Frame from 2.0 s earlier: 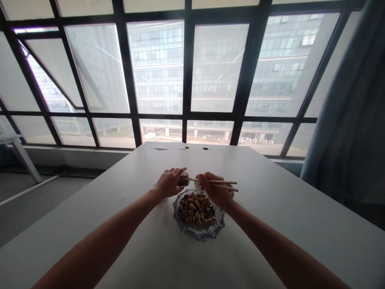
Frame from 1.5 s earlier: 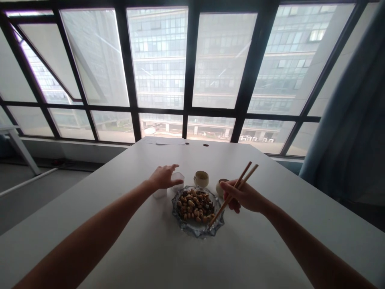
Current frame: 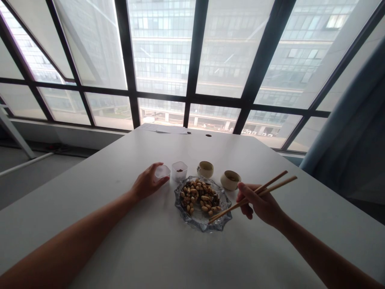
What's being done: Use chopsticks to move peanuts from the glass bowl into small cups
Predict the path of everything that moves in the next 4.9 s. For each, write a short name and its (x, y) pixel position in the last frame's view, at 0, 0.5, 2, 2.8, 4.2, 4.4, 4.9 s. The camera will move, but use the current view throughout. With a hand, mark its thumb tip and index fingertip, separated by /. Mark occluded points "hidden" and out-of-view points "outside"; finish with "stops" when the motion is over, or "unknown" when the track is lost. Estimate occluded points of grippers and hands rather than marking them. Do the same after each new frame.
pair of wooden chopsticks: (250, 197) (251, 199) (243, 193) (236, 198) (234, 199) (236, 198) (239, 196)
right hand: (240, 182)/(238, 200) (233, 189)/(232, 204) (242, 178)/(238, 192) (235, 182)/(233, 197) (230, 184)/(229, 198) (233, 184)/(232, 197) (236, 182)/(234, 195)

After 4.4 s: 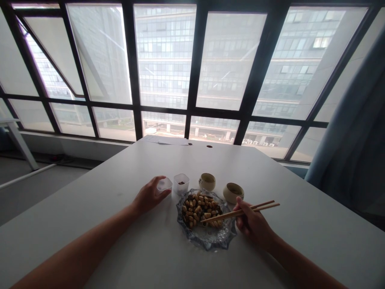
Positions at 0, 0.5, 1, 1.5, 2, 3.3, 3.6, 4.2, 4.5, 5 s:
pair of wooden chopsticks: (239, 213) (242, 211) (240, 211) (241, 211) (228, 183) (236, 208) (245, 204) (241, 220) (240, 216) (233, 216)
left hand: (169, 190)/(166, 179) (168, 191)/(166, 175) (166, 189)/(161, 175) (185, 186)/(185, 172) (183, 189)/(187, 172) (167, 188)/(160, 175) stops
right hand: (236, 198)/(236, 211) (239, 196)/(238, 209) (236, 196)/(237, 209) (240, 194)/(237, 209) (221, 172)/(215, 182) (225, 196)/(224, 212) (229, 192)/(227, 206) (219, 212)/(224, 229) (224, 204)/(223, 223) (217, 203)/(217, 219)

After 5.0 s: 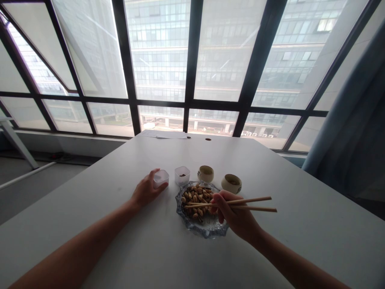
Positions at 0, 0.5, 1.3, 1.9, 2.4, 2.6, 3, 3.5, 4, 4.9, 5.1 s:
pair of wooden chopsticks: (230, 205) (230, 205) (231, 204) (243, 187) (239, 223) (240, 223) (236, 213) (217, 178) (236, 188) (239, 190) (242, 189)
right hand: (214, 194)/(215, 208) (213, 195)/(214, 209) (215, 194)/(216, 206) (236, 174)/(230, 186) (218, 215)/(220, 216) (219, 212)/(220, 214) (213, 202)/(210, 205) (200, 169)/(201, 184) (223, 178)/(223, 190) (223, 182)/(226, 197) (227, 179)/(227, 193)

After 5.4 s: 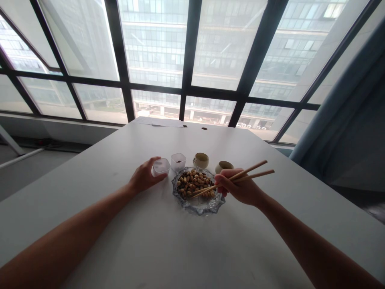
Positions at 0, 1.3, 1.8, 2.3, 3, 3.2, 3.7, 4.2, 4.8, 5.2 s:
pair of wooden chopsticks: (232, 181) hidden (251, 166) (237, 167) (223, 179) (228, 172) (226, 186) (226, 194) (228, 197) (229, 183)
left hand: (166, 174)/(161, 159) (163, 172)/(159, 156) (183, 164)/(179, 147) (181, 165)/(187, 147) (182, 163)/(178, 150) (169, 163)/(165, 154) (161, 170)/(155, 158) stops

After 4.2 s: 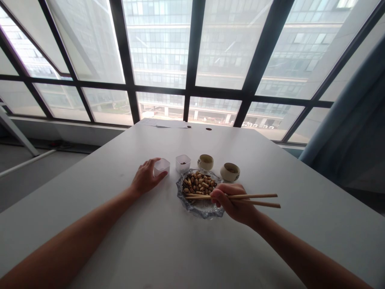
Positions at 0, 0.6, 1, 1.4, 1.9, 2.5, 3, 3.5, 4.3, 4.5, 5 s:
pair of wooden chopsticks: (232, 198) (234, 201) (235, 186) (239, 174) (245, 171) (246, 175) (245, 183) (189, 165) (232, 175) (231, 185) (242, 179)
right hand: (215, 191)/(217, 205) (212, 192)/(218, 207) (220, 177)/(221, 191) (234, 162)/(230, 174) (240, 160)/(233, 170) (235, 164)/(231, 174) (228, 172)/(228, 183) (175, 162)/(182, 171) (215, 168)/(217, 182) (216, 176)/(220, 189) (227, 171)/(230, 186)

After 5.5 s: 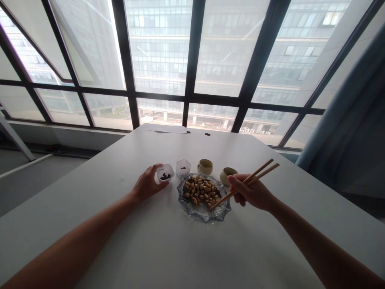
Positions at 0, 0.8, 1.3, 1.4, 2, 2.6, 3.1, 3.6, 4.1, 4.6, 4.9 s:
pair of wooden chopsticks: (243, 186) (243, 192) (246, 175) (246, 175) (250, 174) (272, 168) (274, 168) (259, 173) (252, 184) (246, 180) (239, 187)
small beige ceramic cup: (205, 167) (205, 167) (205, 167) (205, 167) (205, 167) (207, 166) (212, 168) (213, 168) (211, 166) stops
single peanut: hidden hidden hidden hidden (205, 178) (225, 163) (228, 163) hidden hidden hidden hidden
left hand: (166, 181)/(163, 167) (166, 181)/(163, 167) (166, 182)/(163, 167) (166, 182)/(163, 167) (167, 180)/(159, 162) (214, 171)/(204, 160) (211, 178)/(210, 162) (211, 178)/(212, 162) (215, 173)/(206, 164) (188, 163)/(183, 158) (170, 170)/(162, 160)
right hand: (229, 179)/(234, 194) (221, 188)/(229, 203) (240, 163)/(236, 174) (240, 163)/(237, 175) (243, 161)/(239, 173) (267, 153)/(259, 165) (268, 153)/(260, 166) (255, 161)/(246, 169) (241, 172)/(240, 190) (239, 169)/(231, 181) (234, 175)/(231, 190)

